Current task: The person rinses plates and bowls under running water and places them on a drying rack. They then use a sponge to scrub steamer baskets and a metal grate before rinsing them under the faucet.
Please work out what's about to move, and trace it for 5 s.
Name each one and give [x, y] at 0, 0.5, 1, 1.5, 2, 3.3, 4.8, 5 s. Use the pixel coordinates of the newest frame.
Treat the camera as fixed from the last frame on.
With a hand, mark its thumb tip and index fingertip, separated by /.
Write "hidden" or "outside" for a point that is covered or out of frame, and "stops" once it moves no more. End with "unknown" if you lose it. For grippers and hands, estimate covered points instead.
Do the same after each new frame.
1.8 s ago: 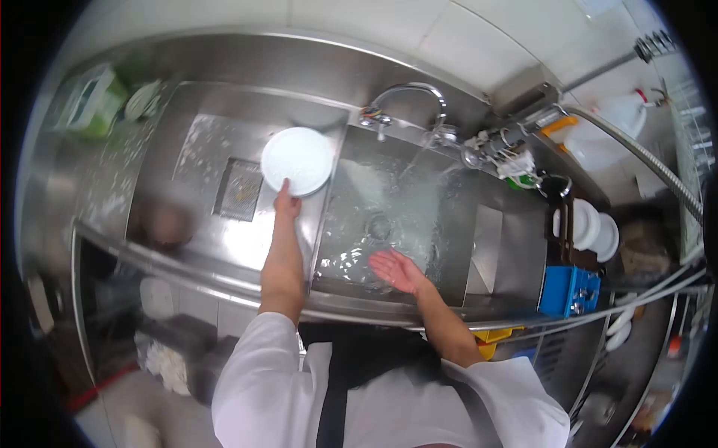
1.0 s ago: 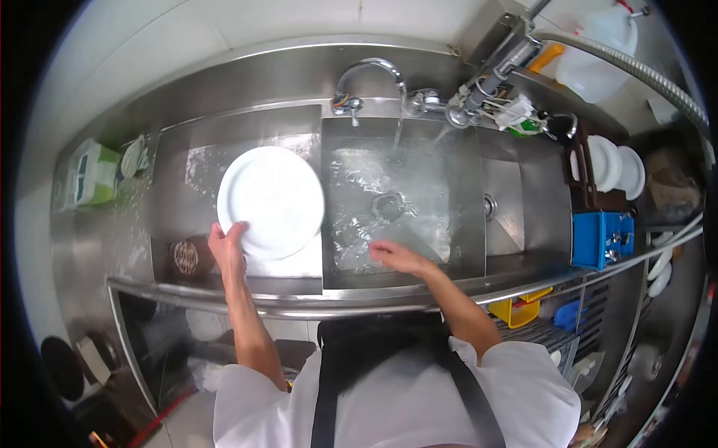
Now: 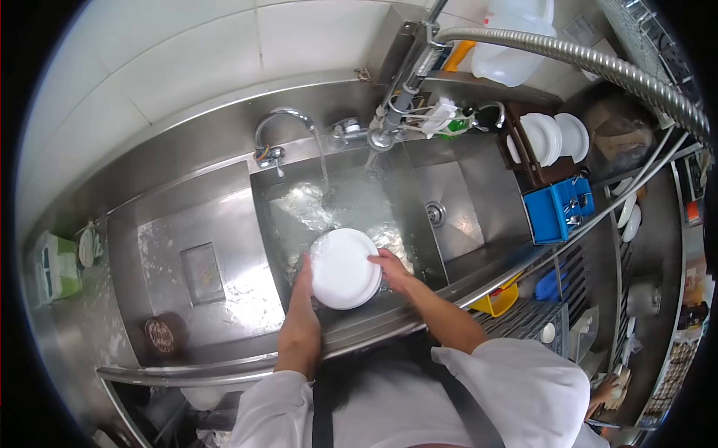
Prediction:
white round plate: [343, 268] [354, 270] [351, 262] [530, 176] [606, 134] [583, 134] hidden hidden
white round plate: hidden [318, 265] [337, 244] [358, 220] [364, 244] hidden [375, 276] [369, 268]
left hand: [308, 251]/[327, 257] [323, 267]/[315, 264] [315, 265]/[314, 265] [348, 217]/[342, 205] [355, 240]/[342, 239] [419, 293]/[389, 284] [368, 288]/[355, 290] [361, 294]/[350, 295]
right hand: [369, 259]/[370, 254] [371, 254]/[365, 259] [373, 249]/[378, 244] [542, 186]/[540, 177] [612, 139]/[614, 135] [591, 140]/[595, 134] [657, 219]/[662, 191] unknown

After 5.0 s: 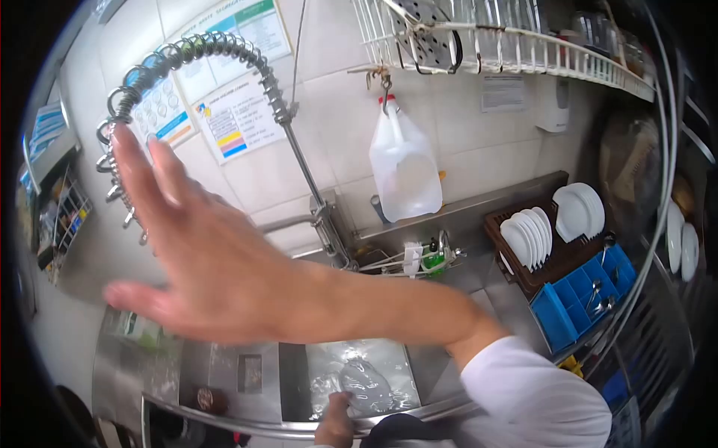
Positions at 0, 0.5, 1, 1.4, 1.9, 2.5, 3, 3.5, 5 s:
white round plate: [365, 386] [357, 385] [352, 380] [346, 381] [344, 385] [345, 384] [344, 386] [361, 392] hidden
spring-coiled metal sprayer hose: [275, 226] [277, 242] [350, 195] [345, 194] [377, 232] [370, 270] [374, 188] [385, 192] hidden
left hand: [352, 404]/[346, 404] [344, 387]/[340, 388] [339, 383]/[335, 381] [335, 381]/[334, 378] [329, 390]/[326, 387] [332, 385]/[332, 382] [331, 390]/[330, 387] [347, 398]/[347, 395] unknown
right hand: [133, 284]/[140, 127] [288, 203]/[320, 142] [395, 148]/[417, 128] [393, 138]/[400, 131] [384, 142]/[394, 143] [377, 167]/[398, 165] [319, 242]/[323, 232] [334, 235]/[345, 222] unknown

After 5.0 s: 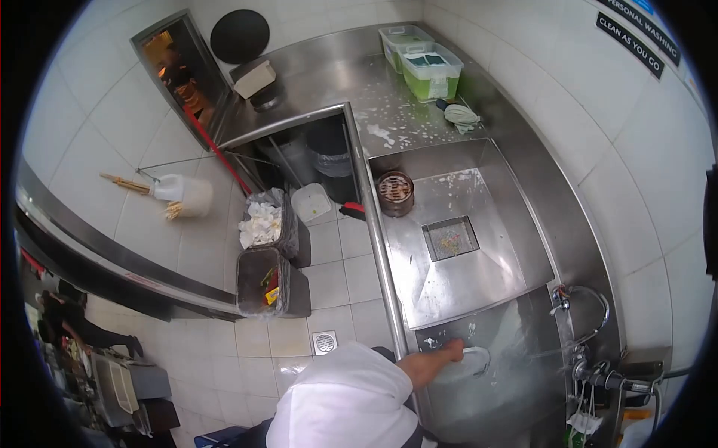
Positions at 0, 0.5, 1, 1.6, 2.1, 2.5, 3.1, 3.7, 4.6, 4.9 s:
white round plate: hidden hidden [473, 373] [473, 333] [476, 332] [470, 332] [466, 330] [470, 328] [477, 338] [476, 347]
spring-coiled metal sprayer hose: hidden hidden hidden hidden hidden hidden [626, 434] [655, 398] hidden hidden

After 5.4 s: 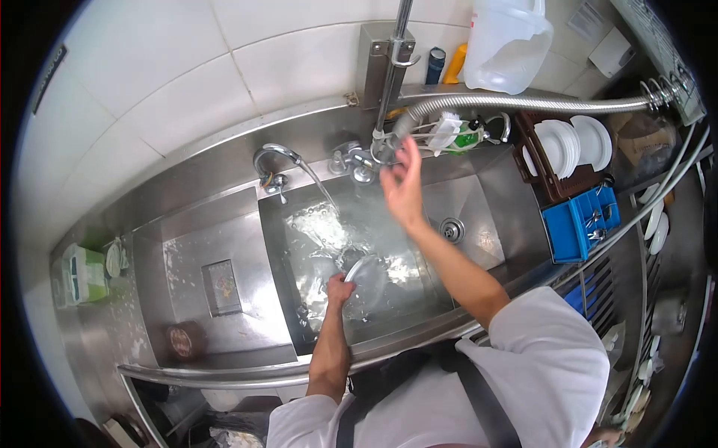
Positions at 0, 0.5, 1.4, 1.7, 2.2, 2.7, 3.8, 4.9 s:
white round plate: [365, 281] [359, 278] [399, 275] [399, 275] [399, 275] [399, 275] [379, 282] [378, 280]
spring-coiled metal sprayer hose: [510, 102] [513, 86] [493, 36] [505, 39] [509, 35] [521, 37] [513, 34] [513, 34]
left hand: [352, 285]/[349, 278] [347, 286]/[343, 280] [350, 189]/[346, 181] [403, 56]/[392, 33] [424, 52]/[405, 41] [447, 53]/[416, 31] [353, 284]/[347, 282] [354, 281]/[353, 270]
right hand: [384, 173]/[404, 143] [400, 160]/[423, 140] [390, 118]/[402, 89] [379, 125]/[395, 95] [432, 54]/[400, 48] [422, 73]/[417, 56] [407, 297]/[407, 284] [401, 269]/[409, 260]

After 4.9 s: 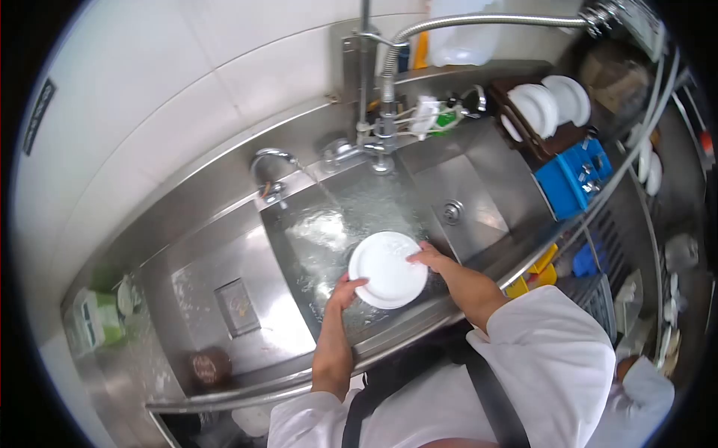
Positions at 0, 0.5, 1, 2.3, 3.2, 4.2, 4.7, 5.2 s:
white round plate: [388, 270] [374, 273] [517, 211] [589, 81] hidden hidden hidden hidden
white round plate: hidden hidden [363, 273] [500, 181] [556, 117] [589, 116] [589, 116] hidden
left hand: [365, 277]/[362, 267] [339, 261]/[349, 264] [351, 290]/[350, 289] [494, 205]/[471, 203] [568, 130]/[552, 122] [437, 350]/[432, 348] [442, 356]/[439, 355] [451, 375]/[446, 373]
right hand: [408, 258]/[414, 248] [387, 254]/[381, 258] [481, 212]/[479, 204] [582, 73]/[582, 74] [598, 125]/[592, 119] [587, 98]/[584, 75] [435, 327]/[434, 323] [382, 279]/[378, 287]

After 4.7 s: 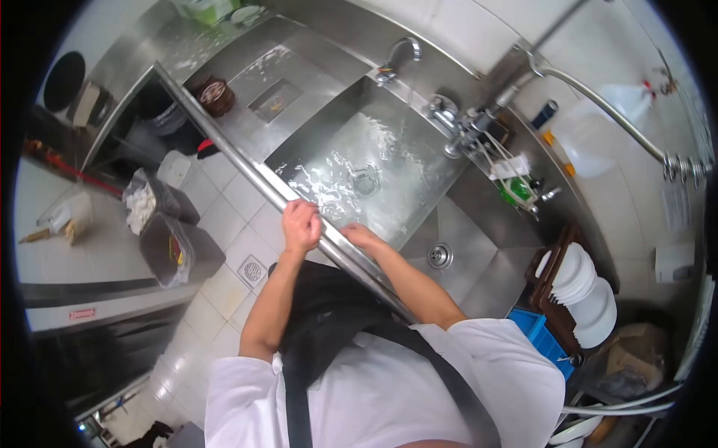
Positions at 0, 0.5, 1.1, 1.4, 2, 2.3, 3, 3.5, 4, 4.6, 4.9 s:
chrome gooseneck faucet: [406, 44] [406, 44] [406, 44] [406, 44] [406, 44] [406, 44] [407, 10] outside stops
blue and green scrub sponge: hidden hidden hidden outside outside outside outside [254, 53] [331, 41] [268, 53] [272, 41]
brown bamboo steamer basket: [215, 96] [215, 96] [215, 96] [215, 96] [215, 96] [215, 96] [215, 96] [215, 96] [235, 80] [265, 57] [268, 60]
left hand: [314, 215]/[315, 211] [295, 233]/[296, 227] [229, 124]/[239, 115] [243, 78]/[250, 78] [207, 7]/[207, 4] outside outside [253, 47]/[255, 51] [232, 64]/[245, 62] [253, 44]/[259, 43] [253, 47]/[262, 44]
right hand: [336, 226]/[338, 231] [370, 147]/[362, 146] [364, 191]/[360, 193] [249, 61]/[247, 68] [275, 87]/[284, 88] [237, 88]/[247, 92] [380, 29]/[398, 23] [274, 28]/[296, 23] [334, 44]/[343, 49] [267, 50]/[276, 52] [266, 43]/[272, 44]

